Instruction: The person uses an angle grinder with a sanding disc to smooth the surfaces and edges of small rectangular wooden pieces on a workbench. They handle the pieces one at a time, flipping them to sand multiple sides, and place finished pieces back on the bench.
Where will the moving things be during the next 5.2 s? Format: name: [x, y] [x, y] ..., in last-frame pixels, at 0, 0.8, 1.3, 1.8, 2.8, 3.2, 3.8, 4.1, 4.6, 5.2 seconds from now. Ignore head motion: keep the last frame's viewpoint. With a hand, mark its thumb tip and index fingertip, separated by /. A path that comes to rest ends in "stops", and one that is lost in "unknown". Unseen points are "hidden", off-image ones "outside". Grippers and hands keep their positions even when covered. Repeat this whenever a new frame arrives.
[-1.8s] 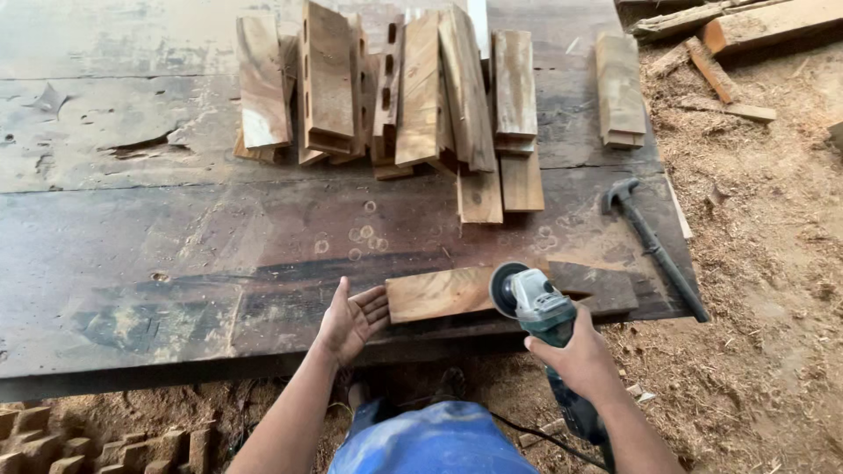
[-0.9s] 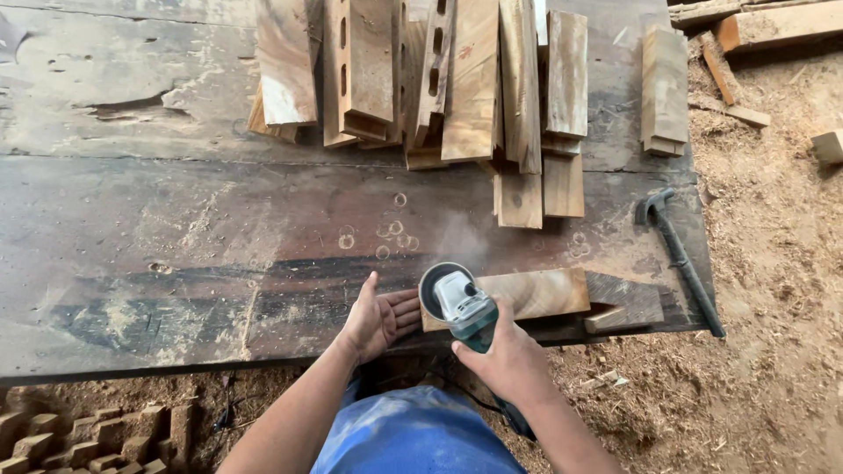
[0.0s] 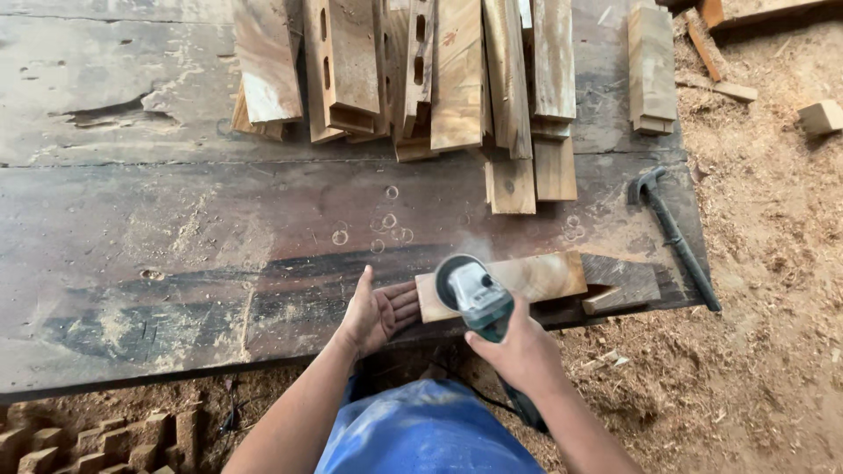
teal and silver angle grinder: [494, 329] [577, 320] [548, 322] [596, 319] [576, 317] [566, 310] [563, 304] [597, 309] [584, 305] [578, 323]
rectangular wooden piece with slots and tenons: [503, 283] [499, 286] [502, 290] [503, 291] [493, 292] [496, 289] [490, 287] [490, 290] [468, 288] [463, 289]
left hand: [368, 265]/[420, 283] [373, 270]/[420, 287] [376, 272]/[422, 289] [378, 274]/[422, 292] [373, 276]/[411, 292] [377, 272]/[413, 289] [374, 271]/[411, 288] [395, 281]/[409, 287] [396, 290]/[399, 288] [387, 289]/[387, 288]
right hand: [466, 338]/[512, 295] [549, 317]/[602, 294] [523, 339]/[566, 302] [564, 326]/[615, 302] [559, 336]/[600, 300] [543, 327]/[589, 289] [545, 323]/[588, 293] [573, 317]/[616, 293] [563, 314]/[606, 293] [561, 333]/[602, 308]

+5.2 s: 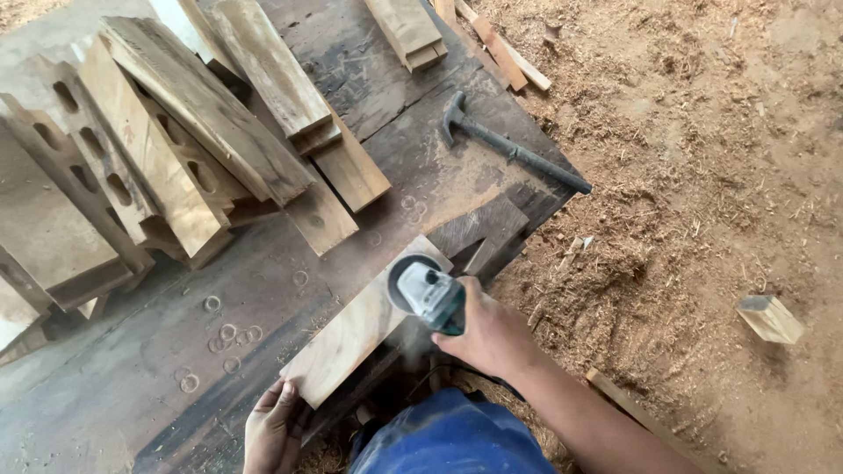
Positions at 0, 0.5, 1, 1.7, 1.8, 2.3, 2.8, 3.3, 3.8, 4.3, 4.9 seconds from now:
teal and silver angle grinder: [449, 313] [437, 321] [360, 388] [453, 321] [466, 310] [349, 414] [359, 376] [452, 302] [367, 364] [453, 294] [432, 295]
rectangular wooden piece with slots and tenons: [366, 323] [370, 312] [376, 302] [364, 315] [363, 312] [365, 308] [361, 308] [355, 316] [365, 315] [354, 323] [346, 331]
left hand: [285, 385]/[291, 378] [273, 377]/[293, 364] [224, 381]/[300, 355] [213, 390]/[290, 363] [216, 387]/[292, 360] [217, 387]/[293, 359] [207, 394]/[287, 363] [208, 396]/[282, 367] [208, 399]/[285, 372] [210, 401]/[283, 376] [210, 402]/[277, 382]
right hand: [436, 339]/[466, 280] [419, 348]/[449, 289] [349, 420]/[372, 346] [431, 345]/[465, 291] [437, 328]/[477, 277] [341, 447]/[358, 372] [350, 409]/[376, 330] [423, 324]/[463, 268] [355, 397]/[382, 323] [435, 319]/[468, 265] [417, 324]/[452, 269]

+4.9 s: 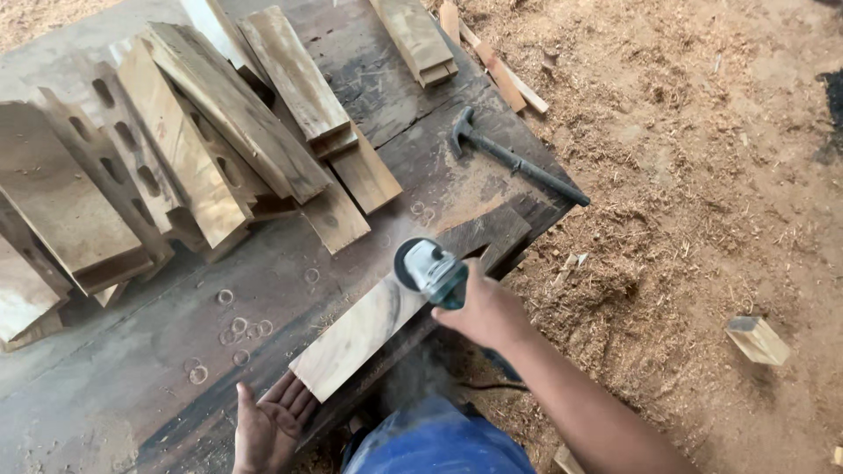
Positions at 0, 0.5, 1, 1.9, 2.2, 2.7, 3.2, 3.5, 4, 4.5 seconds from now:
teal and silver angle grinder: [452, 291] [461, 306] [417, 352] [495, 283] [460, 309] [451, 310] [450, 306] [382, 373] [493, 270] [539, 329]
rectangular wooden piece with slots and tenons: [365, 327] [364, 325] [371, 314] [370, 318] [375, 319] [374, 324] [371, 322] [377, 322] stops
left hand: [237, 384]/[297, 372] [234, 386]/[293, 373] [236, 378]/[298, 364] [236, 385]/[297, 370] [238, 385]/[301, 370] [235, 391]/[298, 375] [232, 391]/[297, 374] [230, 397]/[295, 380] [238, 392]/[299, 377] [313, 392]/[297, 379]
right hand: [437, 317]/[471, 268] [443, 333]/[475, 286] [405, 378]/[432, 324] [489, 312]/[514, 262] [447, 341]/[471, 288] [443, 339]/[461, 287] [433, 333]/[455, 283] [380, 401]/[387, 330] [481, 294]/[509, 249] [528, 335]/[527, 301]

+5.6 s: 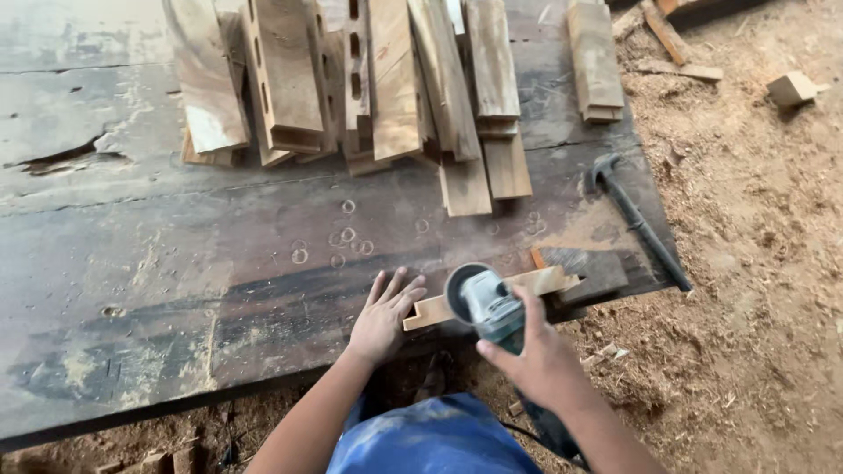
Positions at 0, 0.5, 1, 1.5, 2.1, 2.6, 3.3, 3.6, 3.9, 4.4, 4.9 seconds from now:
teal and silver angle grinder: [508, 342] [475, 355] [535, 336] [533, 340] [591, 347] [544, 341] [596, 341] [547, 358] [476, 354] [616, 337] [533, 355]
left hand: [405, 317]/[420, 292] [408, 316]/[421, 287] [419, 316]/[417, 290] [410, 317]/[425, 289] [430, 328]/[427, 291] [406, 318]/[422, 290] [417, 323]/[421, 290] [412, 318]/[421, 294] [410, 322]/[417, 293] [411, 318]/[427, 293] [429, 324]/[424, 306]
right hand: [482, 350]/[519, 292] [450, 370]/[479, 302] [505, 330]/[556, 287] [502, 346]/[547, 295] [562, 342]/[612, 305] [517, 338]/[564, 292] [569, 328]/[620, 298] [519, 358]/[563, 306] [454, 381]/[481, 304] [584, 337]/[617, 292] [507, 366]/[540, 300]

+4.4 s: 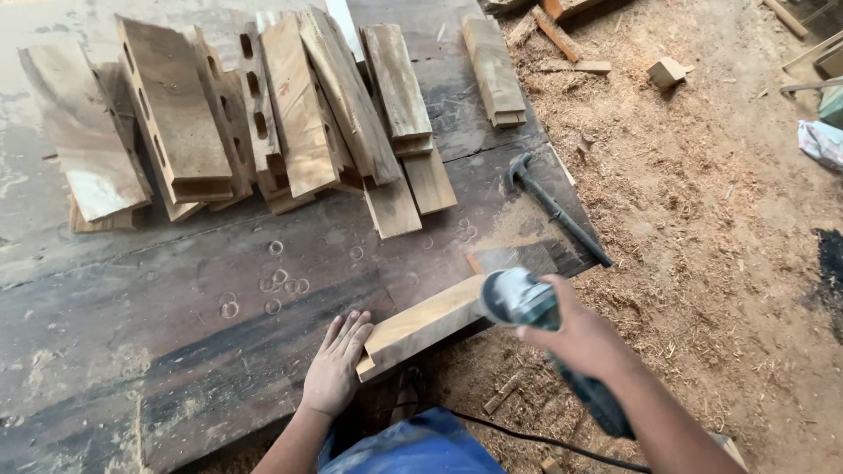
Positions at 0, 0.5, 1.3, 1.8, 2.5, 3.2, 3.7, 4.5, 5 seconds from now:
teal and silver angle grinder: [551, 329] [477, 365] [524, 313] [579, 356] [556, 371] [519, 361] [513, 344] [414, 378] [466, 360]
rectangular wooden piece with slots and tenons: [435, 321] [416, 311] [412, 312] [377, 316] [430, 319] [423, 320] [430, 322] [438, 314] [431, 314]
left hand: [357, 350]/[368, 321] [375, 353]/[368, 335] [361, 354]/[348, 336] [320, 370]/[271, 324] [367, 325]/[367, 319] [373, 360]/[357, 337] [381, 355]/[364, 315] [373, 353]/[361, 310] [369, 351]/[356, 309]
right hand: [521, 336]/[545, 284] [453, 383]/[475, 308] [498, 317]/[524, 266] [565, 344]/[587, 309] [540, 367]/[563, 320] [493, 360]/[524, 300] [486, 347]/[517, 285] [390, 398]/[410, 315] [444, 374]/[469, 306]

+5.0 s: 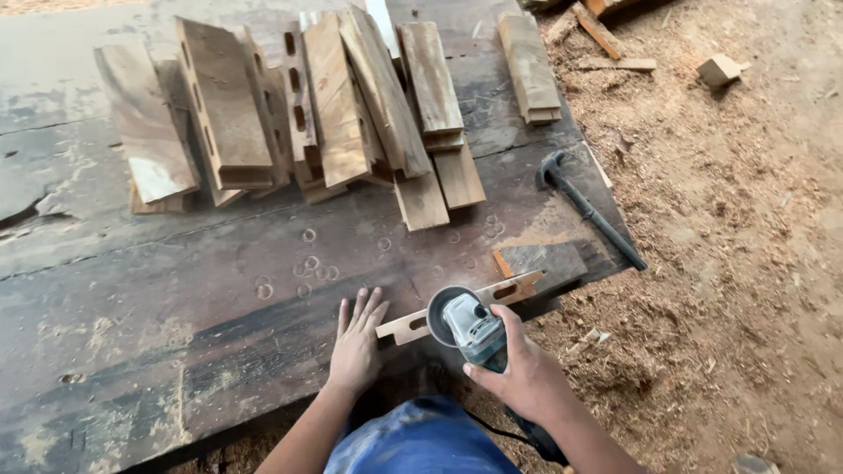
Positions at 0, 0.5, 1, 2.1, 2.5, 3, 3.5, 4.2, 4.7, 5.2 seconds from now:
teal and silver angle grinder: [490, 355] [553, 339] [523, 348] [509, 336] [521, 331] [502, 352] [598, 327] [426, 357] [595, 326] [463, 357]
left hand: [394, 341]/[384, 299] [393, 345]/[383, 299] [392, 344]/[381, 300] [391, 345]/[378, 301] [383, 346]/[378, 302] [386, 350]/[379, 305] [389, 354]/[379, 306] [393, 352]/[380, 300] [391, 345]/[381, 301] [378, 338]/[384, 316]
right hand: [467, 367]/[496, 302] [526, 340]/[564, 291] [502, 355]/[537, 299] [486, 350]/[520, 293] [495, 338]/[533, 288] [477, 366]/[510, 301] [571, 321]/[617, 281] [413, 382]/[431, 309] [571, 319]/[613, 287] [439, 384]/[456, 306]

